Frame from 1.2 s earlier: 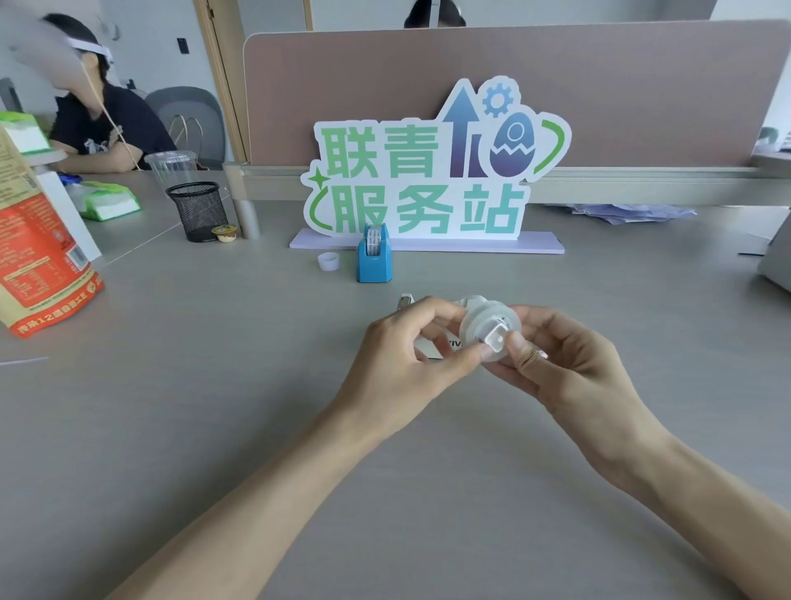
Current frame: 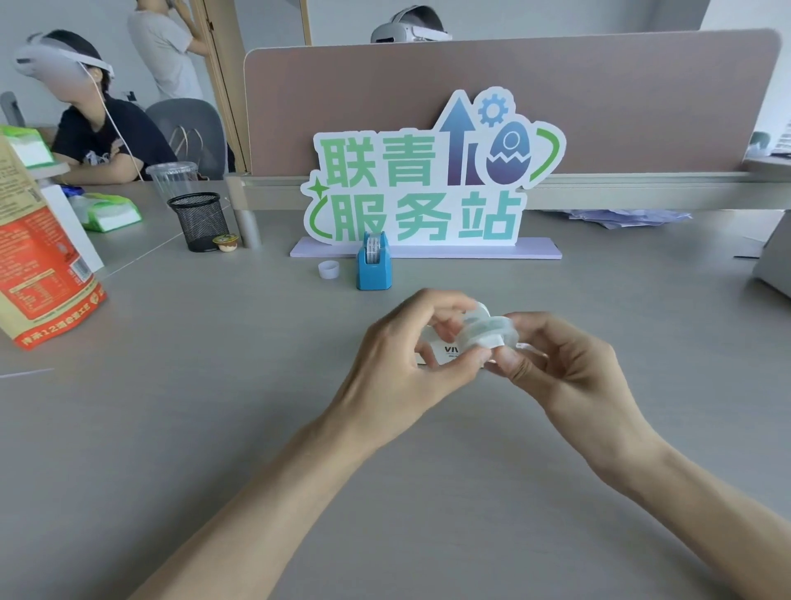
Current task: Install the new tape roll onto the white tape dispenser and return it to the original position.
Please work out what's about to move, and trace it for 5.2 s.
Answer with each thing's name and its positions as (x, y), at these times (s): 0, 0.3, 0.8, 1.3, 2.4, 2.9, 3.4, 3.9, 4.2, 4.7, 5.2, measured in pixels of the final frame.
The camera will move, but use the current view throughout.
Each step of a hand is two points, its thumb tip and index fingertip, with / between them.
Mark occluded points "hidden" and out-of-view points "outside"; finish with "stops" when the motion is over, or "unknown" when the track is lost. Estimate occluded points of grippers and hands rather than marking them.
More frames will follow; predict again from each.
clear tape roll on white spindle: (487, 333) (496, 332) (498, 338) (506, 344) (473, 290) (464, 302) (466, 310) (461, 316) stops
left hand: (485, 355)/(479, 312) (493, 360)/(478, 307) (493, 358)/(487, 308) (479, 342)/(483, 325) (437, 287)/(441, 295) (429, 307)/(435, 310) (430, 304)/(433, 309) (430, 306)/(433, 312) (431, 307)/(432, 311) (429, 308)/(433, 312) (408, 298)/(411, 301)
right hand: (500, 353)/(485, 336) (518, 326)/(488, 305) (506, 340)/(506, 338) (500, 342)/(477, 333) (496, 296)/(486, 287) (485, 300)/(475, 279) (492, 305)/(474, 283) (489, 309)/(466, 289) (489, 313)/(467, 297) (452, 343)/(461, 294) (451, 339)/(457, 287)

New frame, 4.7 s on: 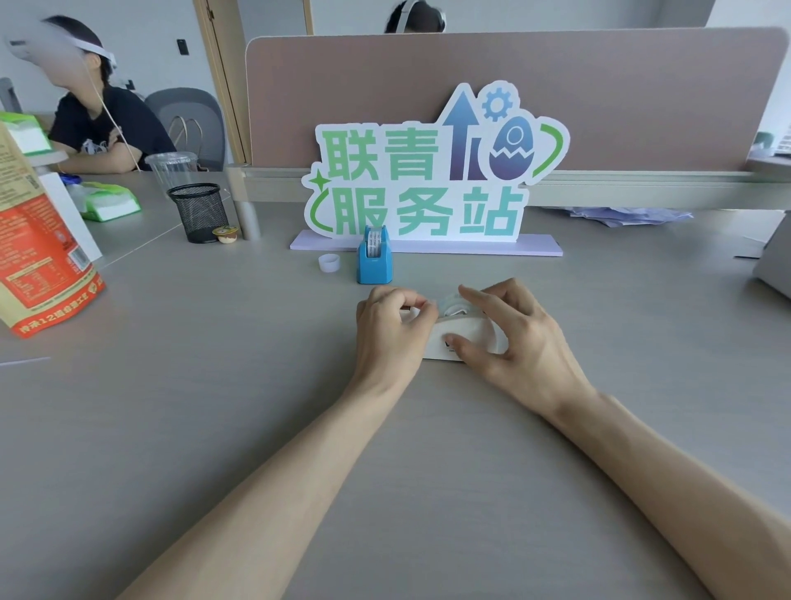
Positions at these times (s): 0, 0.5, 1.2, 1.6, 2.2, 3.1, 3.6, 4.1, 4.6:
clear tape roll on white spindle: (460, 310) (459, 311) (457, 311) (457, 311) (457, 311) (457, 311) (447, 315) (445, 292) (445, 254)
white tape dispenser: (455, 334) (449, 334) (441, 333) (442, 333) (442, 333) (443, 333) (444, 330) (444, 300) (443, 262)
left hand: (431, 302)/(434, 306) (409, 292)/(413, 295) (376, 292)/(383, 298) (373, 294)/(376, 304) (390, 305)/(388, 319) (386, 298)/(393, 305) (420, 317)/(424, 320) (442, 328)/(433, 307) (446, 279)/(430, 284)
right hand: (453, 338)/(462, 288) (452, 333)/(459, 281) (454, 335)/(461, 285) (453, 335)/(461, 285) (453, 335)/(461, 284) (456, 341)/(471, 273) (446, 353)/(458, 291) (449, 321)/(459, 314) (452, 287)/(458, 279)

